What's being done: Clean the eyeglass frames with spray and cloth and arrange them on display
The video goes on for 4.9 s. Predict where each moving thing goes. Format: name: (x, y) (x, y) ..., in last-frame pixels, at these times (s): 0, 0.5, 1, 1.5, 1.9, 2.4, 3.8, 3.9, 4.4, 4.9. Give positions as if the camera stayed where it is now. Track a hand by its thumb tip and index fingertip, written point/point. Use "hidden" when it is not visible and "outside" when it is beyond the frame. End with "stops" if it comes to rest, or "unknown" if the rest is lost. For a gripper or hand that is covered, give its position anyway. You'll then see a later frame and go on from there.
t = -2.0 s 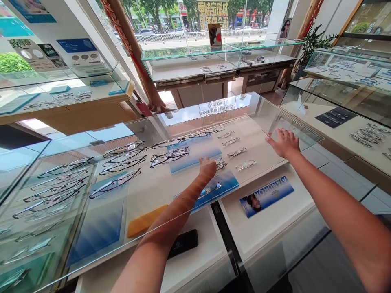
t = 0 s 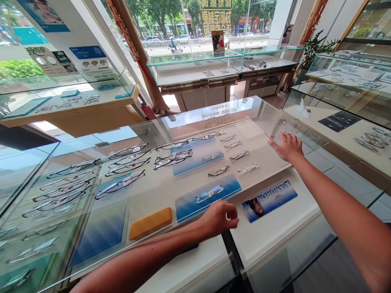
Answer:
thin metal eyeglasses: (206, 136) (206, 136) (213, 135) (275, 260) (209, 159) (207, 141) (205, 140) (205, 140) (206, 141) (208, 144)
left hand: (237, 222)/(234, 223) (212, 154)/(211, 145) (219, 145)/(215, 142) outside/(276, 268) (220, 165)/(218, 157) (217, 146)/(210, 142) (207, 144)/(208, 144) (208, 142)/(208, 143) (206, 145)/(209, 144) (208, 148)/(210, 150)

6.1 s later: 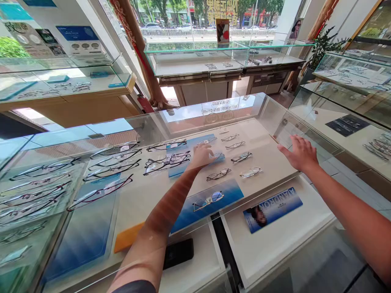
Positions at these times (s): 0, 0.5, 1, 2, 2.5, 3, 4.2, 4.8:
small pale cleaning cloth: hidden hidden hidden hidden hidden outside (34, 266) outside
left hand: (215, 157)/(213, 158) (214, 152)/(213, 150) (212, 146)/(211, 146) (200, 173)/(203, 178) outside outside outside/(54, 254) outside
right hand: (279, 145)/(290, 137) (279, 145)/(290, 137) (279, 145)/(290, 137) (279, 145)/(290, 137) (280, 143)/(291, 136) (282, 142)/(291, 132) (237, 147)/(237, 140) (174, 164)/(175, 159)

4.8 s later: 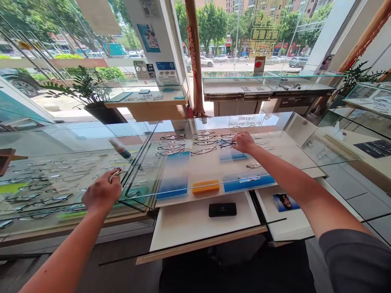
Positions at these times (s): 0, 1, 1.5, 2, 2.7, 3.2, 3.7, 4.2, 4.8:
bunch of black and silver eyeglasses: (229, 143) (239, 217) (231, 167) (230, 168) (231, 164) stops
left hand: (118, 173)/(117, 170) (122, 173)/(117, 171) (122, 172)/(113, 173) stops
right hand: (233, 145)/(232, 144) (246, 219)/(247, 220) (234, 169)/(234, 170) (232, 167)/(233, 170) (232, 164)/(231, 161) (229, 162)/(229, 160) (228, 163)/(229, 159) (232, 170)/(233, 170) (231, 170)/(232, 168)

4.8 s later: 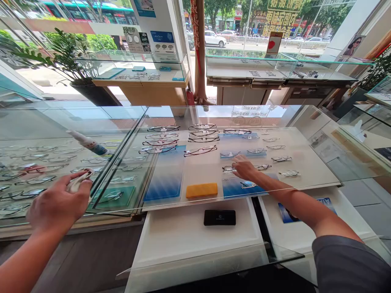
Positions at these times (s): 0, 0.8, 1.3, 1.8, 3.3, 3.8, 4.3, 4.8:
thin dark eyeglasses: (237, 132) (237, 132) (231, 133) (232, 209) (228, 139) stops
small pale cleaning cloth: (78, 181) (82, 180) (81, 180) (82, 179) hidden (75, 182) (72, 181) (67, 178)
right hand: (233, 172)/(233, 170) (233, 142)/(237, 137) (232, 145)/(229, 137) (239, 241)/(232, 209) (224, 146)/(227, 141) (215, 189)/(215, 191) (194, 169)/(197, 168) (207, 146)/(207, 148)

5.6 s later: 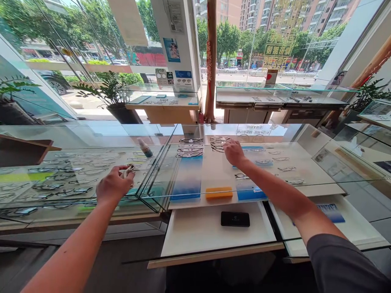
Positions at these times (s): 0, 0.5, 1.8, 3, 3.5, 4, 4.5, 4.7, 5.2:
bunch of dark red-toned eyeglasses: (220, 146) (219, 224) (216, 175) stops
bunch of thin wire eyeglasses: (220, 139) (220, 139) (220, 139) (220, 139) (219, 140) (222, 140) (209, 222) (212, 217) (216, 159)
right hand: (228, 150)/(223, 151) (229, 219)/(223, 222) (221, 177)/(221, 179) (224, 143)/(224, 142) (222, 141)/(222, 142) (228, 142)/(226, 144) (219, 216)/(214, 225) (222, 215)/(216, 216) (221, 160)/(217, 159)

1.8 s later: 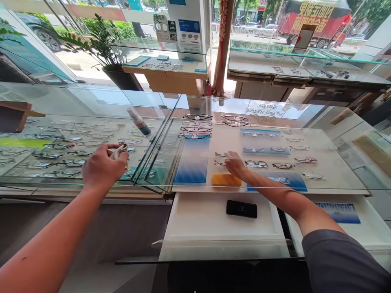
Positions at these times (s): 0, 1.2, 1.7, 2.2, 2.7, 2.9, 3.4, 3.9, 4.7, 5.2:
bunch of thin wire eyeglasses: (235, 120) (235, 120) (231, 119) (235, 121) (218, 230) (219, 212) (225, 141) (225, 136) (225, 138) (225, 140)
right hand: (228, 163)/(228, 164) (239, 125)/(238, 123) (236, 121)/(234, 122) (242, 123)/(240, 125) (230, 220)/(223, 227) (230, 208)/(223, 208) (230, 144)/(226, 142) (228, 137)/(227, 139) (224, 144)/(224, 141) unknown

